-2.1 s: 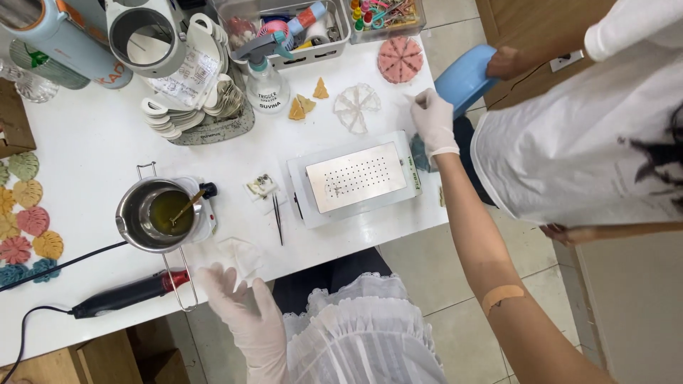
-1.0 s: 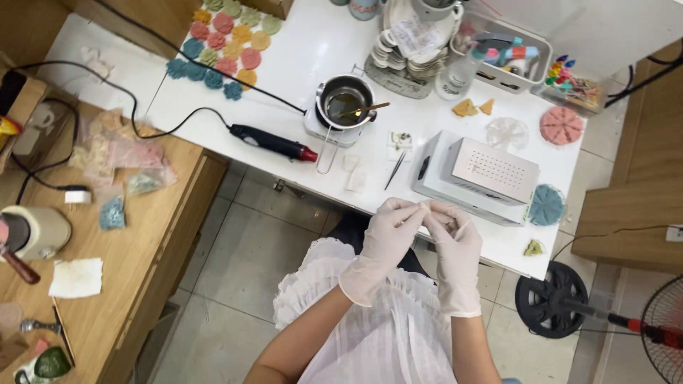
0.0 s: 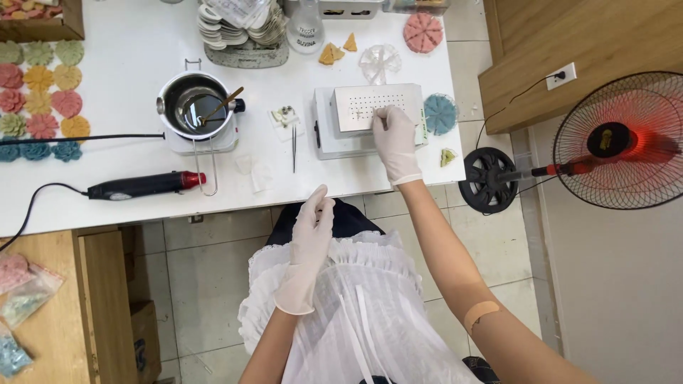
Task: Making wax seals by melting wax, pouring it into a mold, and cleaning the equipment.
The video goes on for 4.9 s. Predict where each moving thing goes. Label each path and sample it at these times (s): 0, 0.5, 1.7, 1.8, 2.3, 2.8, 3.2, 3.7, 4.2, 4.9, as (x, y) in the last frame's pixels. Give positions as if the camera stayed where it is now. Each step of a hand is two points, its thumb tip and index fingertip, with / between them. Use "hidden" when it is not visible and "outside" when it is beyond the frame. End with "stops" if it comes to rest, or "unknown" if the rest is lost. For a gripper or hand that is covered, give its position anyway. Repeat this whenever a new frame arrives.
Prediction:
small folded tissue scrap: (378, 113) (362, 115) (354, 108) (370, 102) (378, 102) (392, 86) (366, 83) (345, 105) (345, 103) (269, 99)
left hand: (331, 205)/(323, 188) (330, 193)/(318, 172) (328, 199)/(316, 182) (328, 199)/(315, 182) (327, 199)/(315, 183) (328, 199)/(315, 183) (327, 197)/(314, 182) (335, 129)/(325, 107) (339, 132)/(330, 107) (273, 125)/(265, 102)
right hand: (375, 115)/(378, 116) (361, 118)/(364, 122) (355, 108)/(360, 112) (364, 104)/(369, 108) (374, 102)/(378, 109) (391, 88)/(394, 90) (364, 84)/(370, 87) (349, 108)/(348, 105) (346, 104)/(355, 105) (275, 103)/(276, 102)

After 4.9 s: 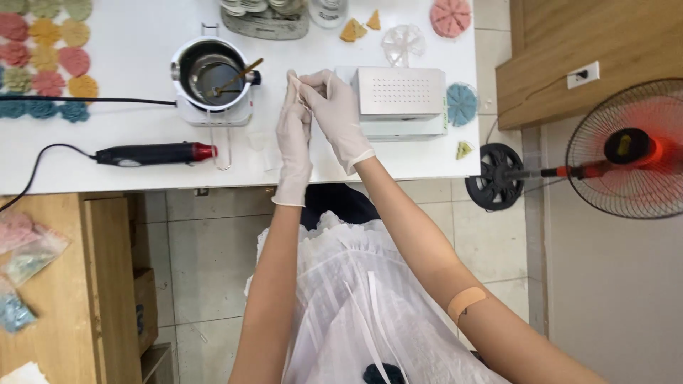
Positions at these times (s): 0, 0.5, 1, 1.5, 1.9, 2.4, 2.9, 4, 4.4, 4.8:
black heat gun with red nozzle: (154, 155) (154, 155) (154, 155) (154, 155) (154, 155) (154, 155) (154, 155) (149, 169) (159, 185) (140, 261)
clear triangular mold: hidden hidden hidden hidden hidden hidden (418, 57) (372, 105) (392, 98) (392, 98)
small folded tissue scrap: (295, 80) (189, 79) (203, 78) (217, 73) (295, 145) (278, 144) stops
crumpled white tissue: (264, 149) (264, 149) (264, 149) (264, 149) (264, 149) (264, 149) (264, 149) (264, 149) (263, 164) (323, 182)
left hand: (296, 108)/(289, 82) (206, 87)/(194, 76) (214, 92)/(205, 73) (208, 86)/(204, 76) (215, 90)/(203, 85) (202, 77)/(198, 69) (198, 80)/(195, 61) (113, 161)/(112, 185) (138, 171)/(123, 196) (61, 268)/(98, 249)
right hand: (302, 86)/(303, 85) (199, 82)/(192, 75) (210, 79)/(206, 75) (224, 72)/(225, 66) (293, 146)/(295, 143) (327, 135)/(322, 127) (423, 57)/(424, 49) (359, 105)/(372, 97) (260, 183)/(253, 152) (330, 199)/(322, 192)

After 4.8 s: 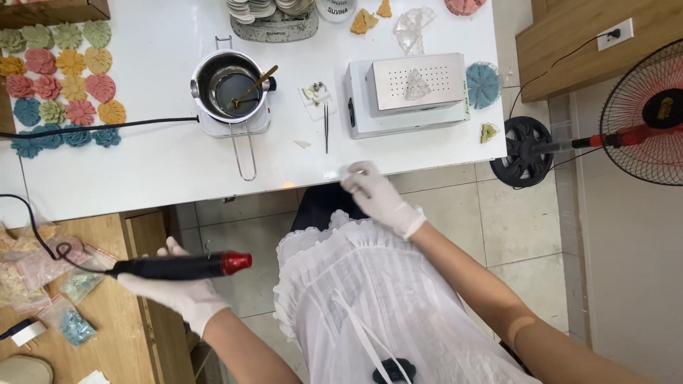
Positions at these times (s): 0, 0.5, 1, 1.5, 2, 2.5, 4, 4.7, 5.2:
black heat gun with red nozzle: (181, 267) (185, 151) (290, 79) (302, 90) (310, 90) (319, 89) stops
crumpled white tissue: (346, 174) (444, 80) (422, 84) (418, 84) (412, 84) (412, 80) stops
left hand: (115, 281)/(143, 259) (90, 163)/(113, 129) (258, 71)/(242, 71) (271, 83)/(255, 80) (272, 93)/(264, 85) (282, 98)/(274, 96) (281, 96)/(276, 100) (283, 97)/(273, 107) (281, 93)/(280, 96)
right hand: (356, 190)/(348, 185) (448, 85)/(446, 77) (422, 87)/(429, 77) (421, 87)/(423, 82) (414, 87)/(416, 82) (415, 82)/(416, 78) stops

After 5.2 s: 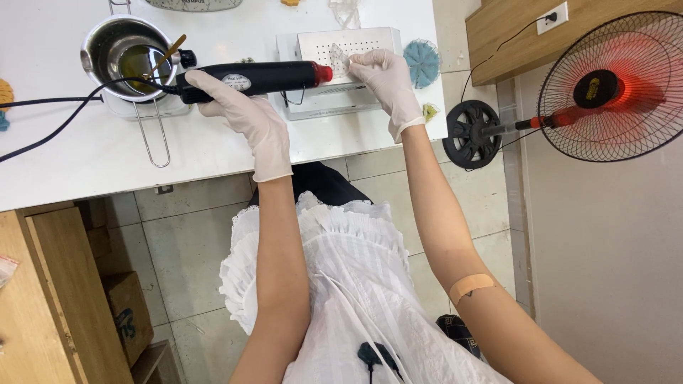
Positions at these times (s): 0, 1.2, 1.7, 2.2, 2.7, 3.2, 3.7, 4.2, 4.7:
black heat gun with red nozzle: (254, 79) (250, 69) (250, 69) (241, 61) (239, 49) (246, 54) (249, 53) (247, 56) (252, 67)
crumpled white tissue: (352, 64) (347, 65) (347, 64) (346, 64) (344, 59) (346, 59) (344, 58) (343, 59) (339, 56)
left hand: (194, 80)/(205, 85) (190, 75)/(202, 82) (190, 73)/(202, 79) (188, 61)/(199, 68) (184, 52)/(188, 60) (189, 51)/(186, 59) (197, 50)/(188, 56) (200, 54)/(195, 45) (201, 59)/(202, 63)

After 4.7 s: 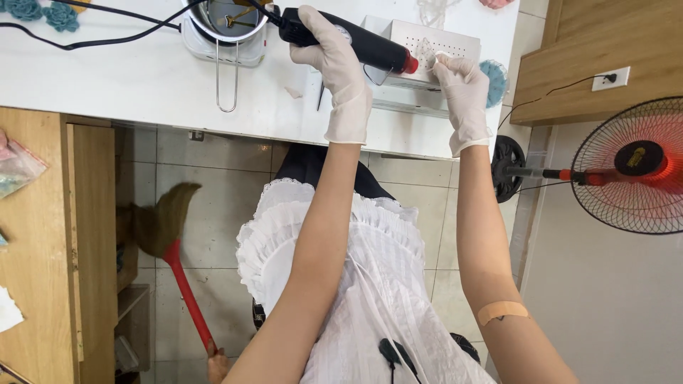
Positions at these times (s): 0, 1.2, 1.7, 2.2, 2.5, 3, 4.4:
black heat gun with red nozzle: (352, 41) (359, 27) (365, 27) (374, 31) (356, 23) (361, 31) (346, 30)
left hand: (311, 16)/(304, 19) (320, 8)/(318, 3) (308, 24)/(302, 22) (309, 8)/(296, 13) (324, 5)/outside (323, 5)/(304, 11) outside/(292, 16)
right hand: (438, 66)/(443, 64) (432, 64)/(433, 61) (435, 62)/(435, 61) (444, 68)/(448, 68) (447, 67)/(448, 64) (448, 65)/(450, 63) (624, 72)/(625, 76)

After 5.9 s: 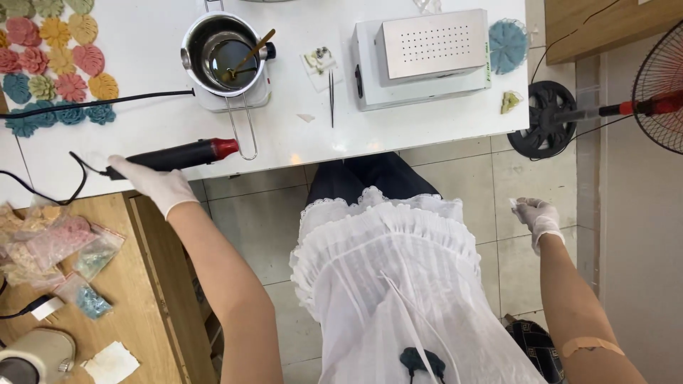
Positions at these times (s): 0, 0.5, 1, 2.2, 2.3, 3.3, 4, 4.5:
black heat gun with red nozzle: (173, 159) (224, 143) hidden hidden hidden hidden (331, 171) (331, 171)
clear triangular mold: hidden hidden hidden hidden hidden (512, 195) (578, 82) (422, 133)
crumpled white tissue: (514, 204) (509, 228) (463, 286) (547, 227) (534, 227) hidden hidden hidden
left hand: (107, 158)/(125, 152) (162, 148)/(178, 149) unknown
right hand: (520, 206)/(519, 204) (513, 229)/(511, 226) (470, 281)/(468, 286) (544, 225)/(540, 226) (533, 222)/(533, 222) (516, 196)/(519, 191) (609, 101)/(612, 75) (441, 153)/(432, 131)

